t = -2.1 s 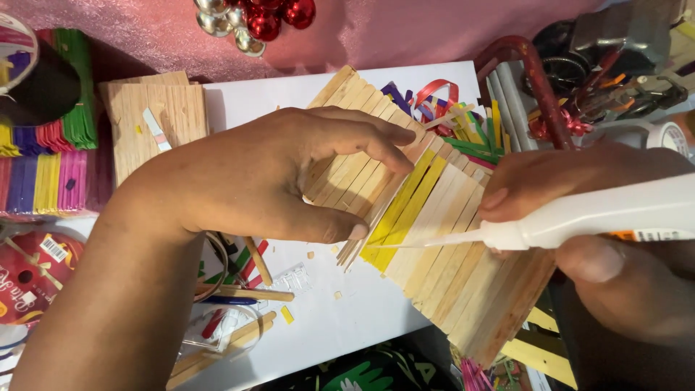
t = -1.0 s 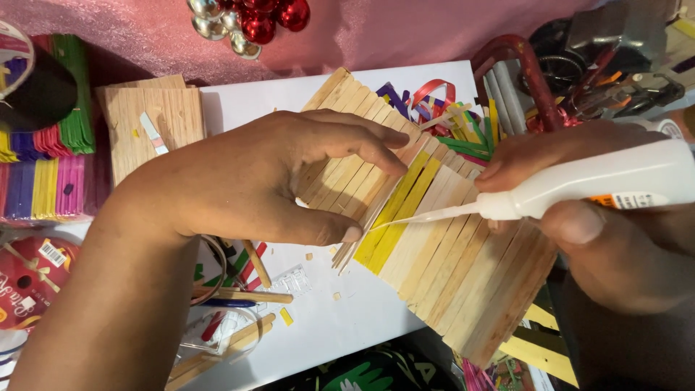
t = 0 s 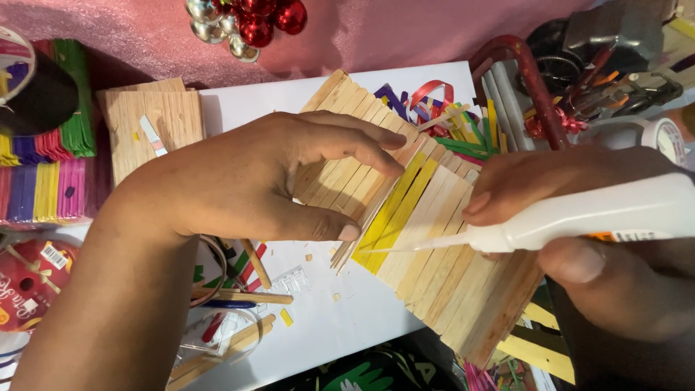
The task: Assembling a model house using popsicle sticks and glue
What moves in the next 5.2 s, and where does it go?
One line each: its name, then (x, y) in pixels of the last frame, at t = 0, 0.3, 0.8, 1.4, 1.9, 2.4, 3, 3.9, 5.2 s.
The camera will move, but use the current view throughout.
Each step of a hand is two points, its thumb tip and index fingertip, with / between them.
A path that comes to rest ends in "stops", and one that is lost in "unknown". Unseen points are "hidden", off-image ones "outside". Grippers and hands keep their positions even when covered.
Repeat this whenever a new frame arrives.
white glue bottle with long nozzle: (576, 217) (569, 221) (566, 221) (568, 222) (571, 199) (581, 180) (592, 184) (585, 185) (568, 207)
right hand: (557, 244)/(484, 207) (544, 249)/(470, 210) (543, 251)/(471, 208) (549, 250)/(472, 212) (551, 224)/(479, 187) (556, 207)/(490, 173) (577, 214)/(492, 181) (565, 216)/(490, 179) (545, 232)/(477, 199)

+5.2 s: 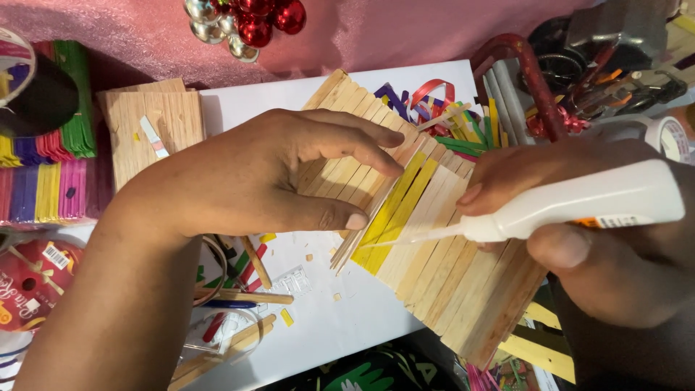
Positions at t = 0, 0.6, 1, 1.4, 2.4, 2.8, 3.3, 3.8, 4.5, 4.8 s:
white glue bottle with long nozzle: (567, 206) (571, 217) (565, 218) (571, 214) (670, 89) (644, 143) (635, 186) (636, 194) (630, 202) (637, 198)
left hand: (364, 226)/(396, 180) (365, 225)/(399, 179) (364, 224)/(398, 181) (364, 224)/(397, 180) (361, 224)/(396, 184) (361, 217)/(400, 177) (365, 211)/(402, 172) (366, 199)/(403, 173) (367, 207)/(397, 176) (360, 176)/(384, 163)
right hand: (544, 232)/(476, 198) (550, 250)/(474, 207) (538, 247)/(466, 208) (541, 239)/(471, 204) (678, 208)/(661, 175) (683, 262)/(636, 200) (663, 266)/(596, 205) (657, 256)/(598, 202) (650, 230)/(586, 205) (642, 232)/(575, 199)

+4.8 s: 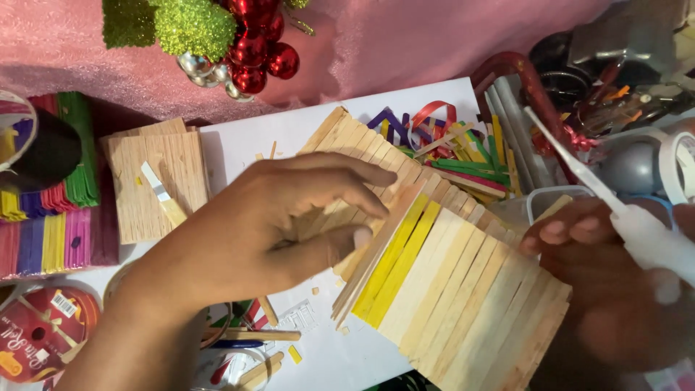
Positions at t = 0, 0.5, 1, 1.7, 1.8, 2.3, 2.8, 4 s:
white glue bottle with long nozzle: (656, 241) outside outside outside outside (180, 274) (144, 168) (220, 178)
left hand: (357, 233)/(381, 217) (295, 205)/(318, 197) outside outside outside (139, 281)/(60, 297) (120, 154)/(83, 166) (202, 180)/(215, 166)
right hand: (664, 282)/(588, 237) (694, 329)/outside outside outside outside outside outside outside

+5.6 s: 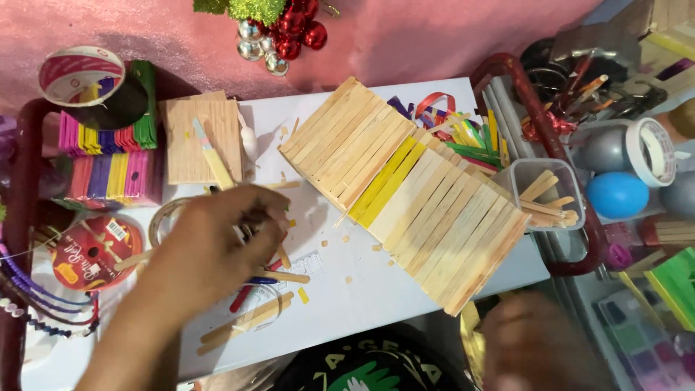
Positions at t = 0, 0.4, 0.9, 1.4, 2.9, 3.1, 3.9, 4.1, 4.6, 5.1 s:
popsicle stick model house: (402, 193) (406, 197) (399, 185) (425, 181) (392, 198) (390, 196) (364, 186) (368, 188) (368, 198) (358, 209)
left hand: (274, 227)/(282, 214) (363, 295)/(314, 209) (394, 289)/(340, 195) (399, 286)/(357, 186) (341, 242)/(325, 167) (359, 227)/(343, 160) (277, 248)/(309, 263) (335, 267)/(346, 220) (328, 246)/(338, 215) (252, 209)/(282, 259)
right hand: (509, 276)/(530, 293) (532, 242)/(520, 188) (523, 233)/(510, 194) (558, 241)/(558, 195) (486, 300)/(483, 267) (479, 306)/(471, 269) (457, 298)/(468, 244) (462, 279)/(482, 216) (476, 293)/(488, 212) (560, 230)/(599, 158)

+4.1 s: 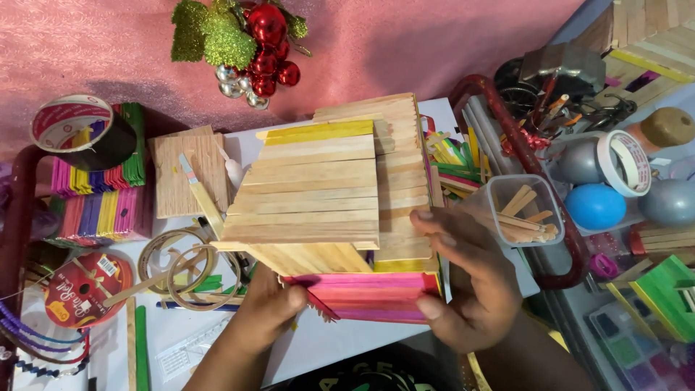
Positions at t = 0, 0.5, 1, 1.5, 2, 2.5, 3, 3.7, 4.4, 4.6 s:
popsicle stick model house: (342, 212) (341, 222) (340, 231) (337, 224) (365, 185) (355, 180) (348, 172) (360, 193) (351, 217) (353, 214)
left hand: (308, 291)/(322, 243) (298, 272)/(313, 239) (231, 237)/(262, 284) (215, 249)/(249, 259) (251, 186)/(246, 175) (247, 204)/(250, 180) (245, 213)/(258, 177) (246, 223)/(252, 180) (254, 258)/(249, 208) (253, 257)/(263, 233)
right hand: (426, 298)/(439, 237) (435, 312)/(440, 234) (506, 249)/(531, 180) (484, 210)/(471, 153) (499, 219)/(501, 177) (482, 236)/(494, 201) (486, 234)/(489, 197) (475, 228)/(481, 221) (470, 222)/(466, 197) (472, 210)/(468, 192)

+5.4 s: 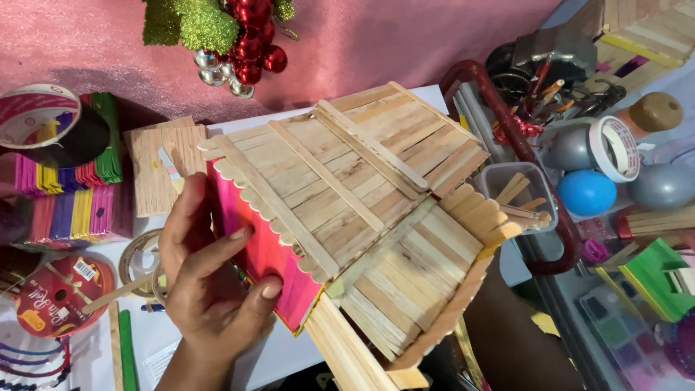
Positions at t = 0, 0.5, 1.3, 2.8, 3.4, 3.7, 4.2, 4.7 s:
popsicle stick model house: (358, 223) (364, 214) (336, 205) (292, 160) (314, 209) (336, 233) (361, 246) (341, 269)
black-handled scissors: hidden hidden hidden (468, 326) (548, 265) (542, 291) (605, 214) (282, 74)
left hand: (273, 278)/(242, 231) (263, 239)/(210, 156) (252, 224)/(247, 178) (207, 181)/(212, 148) (221, 221)/(221, 175) (245, 258)/(242, 216) (270, 255)/(262, 227) (257, 239)/(263, 202)
right hand: (455, 197)/(452, 187) (433, 199)/(433, 188) (441, 202)/(441, 174) (497, 349)/(466, 309) (535, 318)/(536, 267) (524, 319)/(519, 259) (561, 280)/(566, 204) (313, 149)/(284, 87)

